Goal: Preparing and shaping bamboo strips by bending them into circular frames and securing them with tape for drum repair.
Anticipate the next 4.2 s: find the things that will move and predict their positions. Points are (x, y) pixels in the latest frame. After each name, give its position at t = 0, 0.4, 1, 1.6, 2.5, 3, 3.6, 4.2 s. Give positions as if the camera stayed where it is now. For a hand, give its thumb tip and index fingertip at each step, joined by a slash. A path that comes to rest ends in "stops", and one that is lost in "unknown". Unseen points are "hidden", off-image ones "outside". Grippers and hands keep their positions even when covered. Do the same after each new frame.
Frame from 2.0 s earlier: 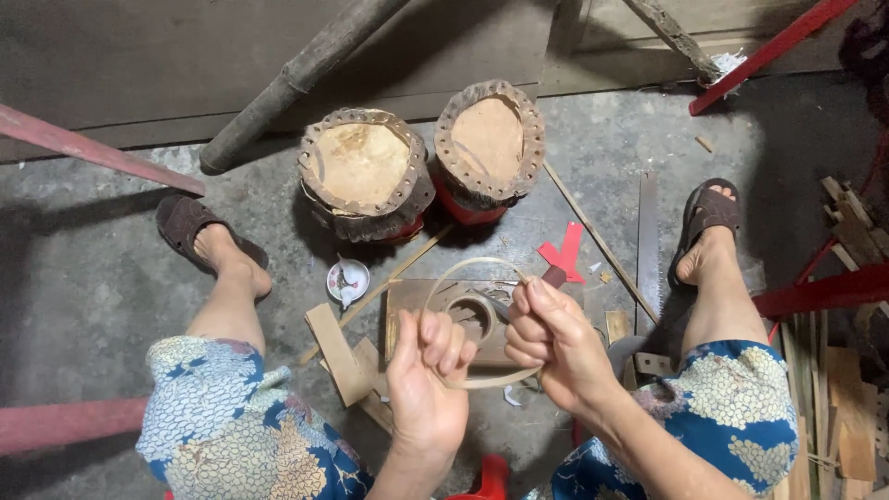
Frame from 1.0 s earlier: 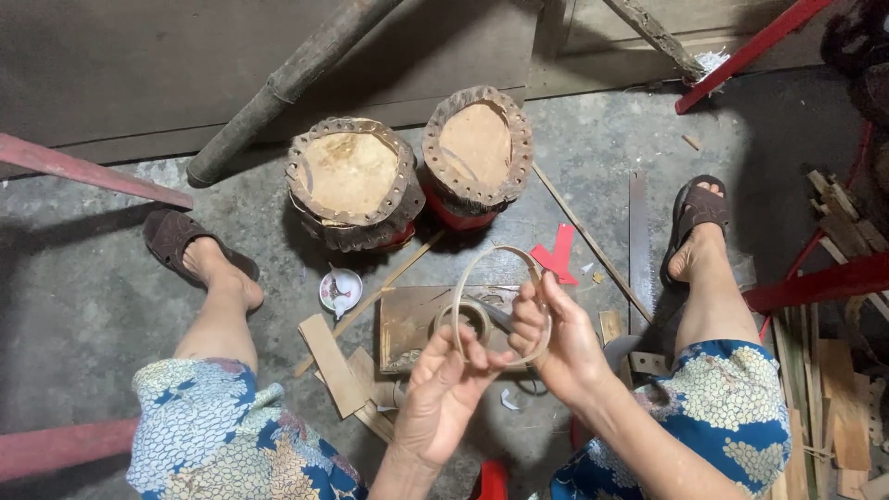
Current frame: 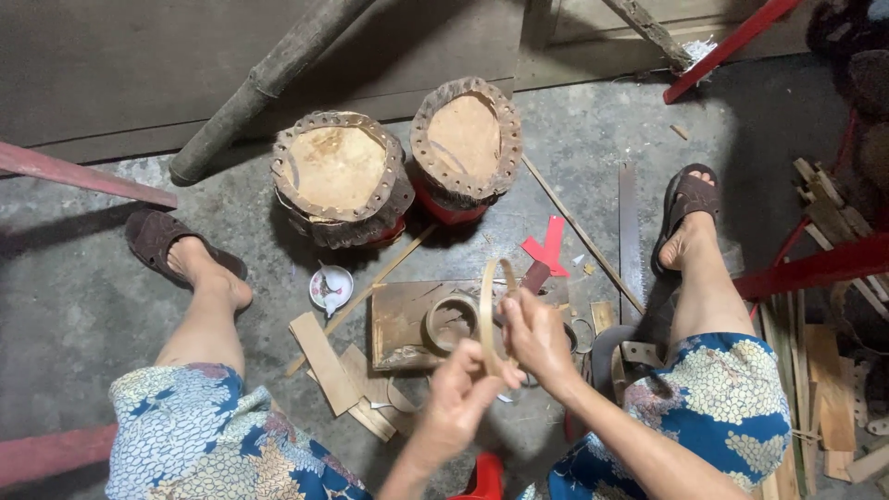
thin flexible bamboo strip: (489, 285) (482, 300) (488, 301) (503, 297) (530, 373) (514, 355) (506, 277) (506, 261)
left hand: (502, 372)/(504, 373) (496, 365)/(495, 363) (499, 357)/(494, 354) (446, 331)/(460, 329) (510, 399)/(528, 406) (519, 402)/(536, 402) (520, 388)/(503, 385) (511, 362)/(489, 360)
right hand: (509, 298)/(501, 316) (479, 339)/(478, 350) (503, 328)/(500, 350) (558, 286)/(531, 281) (564, 354)/(554, 372) (560, 387)/(547, 387) (531, 401)/(542, 393) (529, 352)/(531, 355)

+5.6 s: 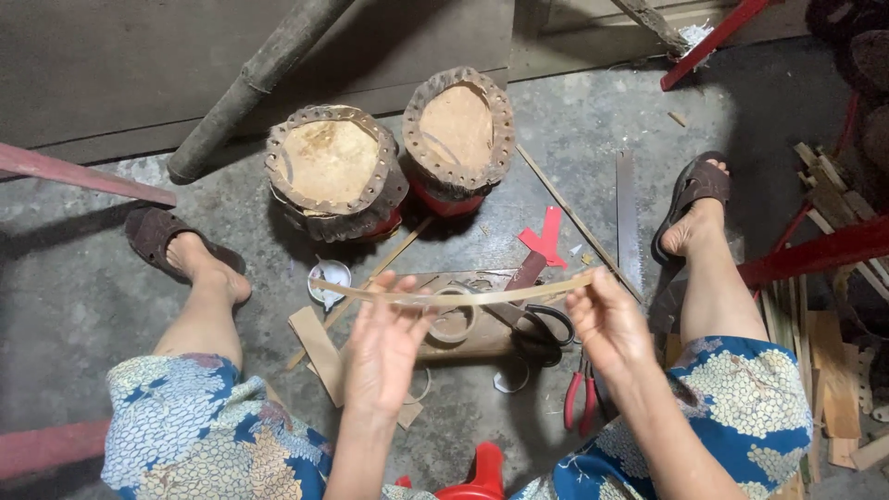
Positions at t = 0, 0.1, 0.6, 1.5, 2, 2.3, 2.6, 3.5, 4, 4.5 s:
thin flexible bamboo strip: (456, 299) (434, 309) (415, 350) (399, 378) (422, 351) (386, 372) (335, 370) (270, 432) stops
flat pale wooden slat: (318, 350) (318, 350) (318, 350) (318, 350) (318, 350) (318, 350) (318, 350) (314, 349) (346, 371) (326, 371)
left hand: (362, 293)/(383, 281) (372, 296)/(386, 282) (387, 323)/(404, 316) (369, 343)/(387, 371) (411, 329)/(420, 319) (377, 329)/(389, 326) (332, 351)/(342, 349) (344, 358)/(296, 355) (401, 372)/(335, 375) (371, 392)/(325, 352)
right hand: (595, 274)/(586, 278) (567, 290)/(559, 297) (461, 379)/(451, 384) (433, 414)/(436, 437) (450, 396)/(454, 423) (444, 401)/(440, 377) (451, 399)/(441, 396) (444, 407)/(439, 409) (444, 397)/(441, 401) (498, 320)/(509, 297)

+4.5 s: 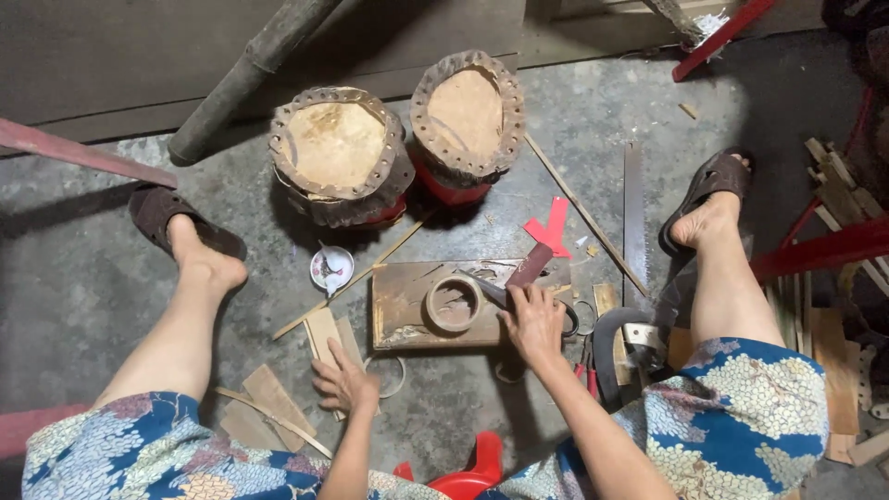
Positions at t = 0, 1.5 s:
black-handled scissors: (524, 310) (612, 313)
left hand: (374, 378)/(329, 338) (453, 318)/(447, 321)
right hand: (503, 309)/(515, 286) (602, 320)/(610, 307)

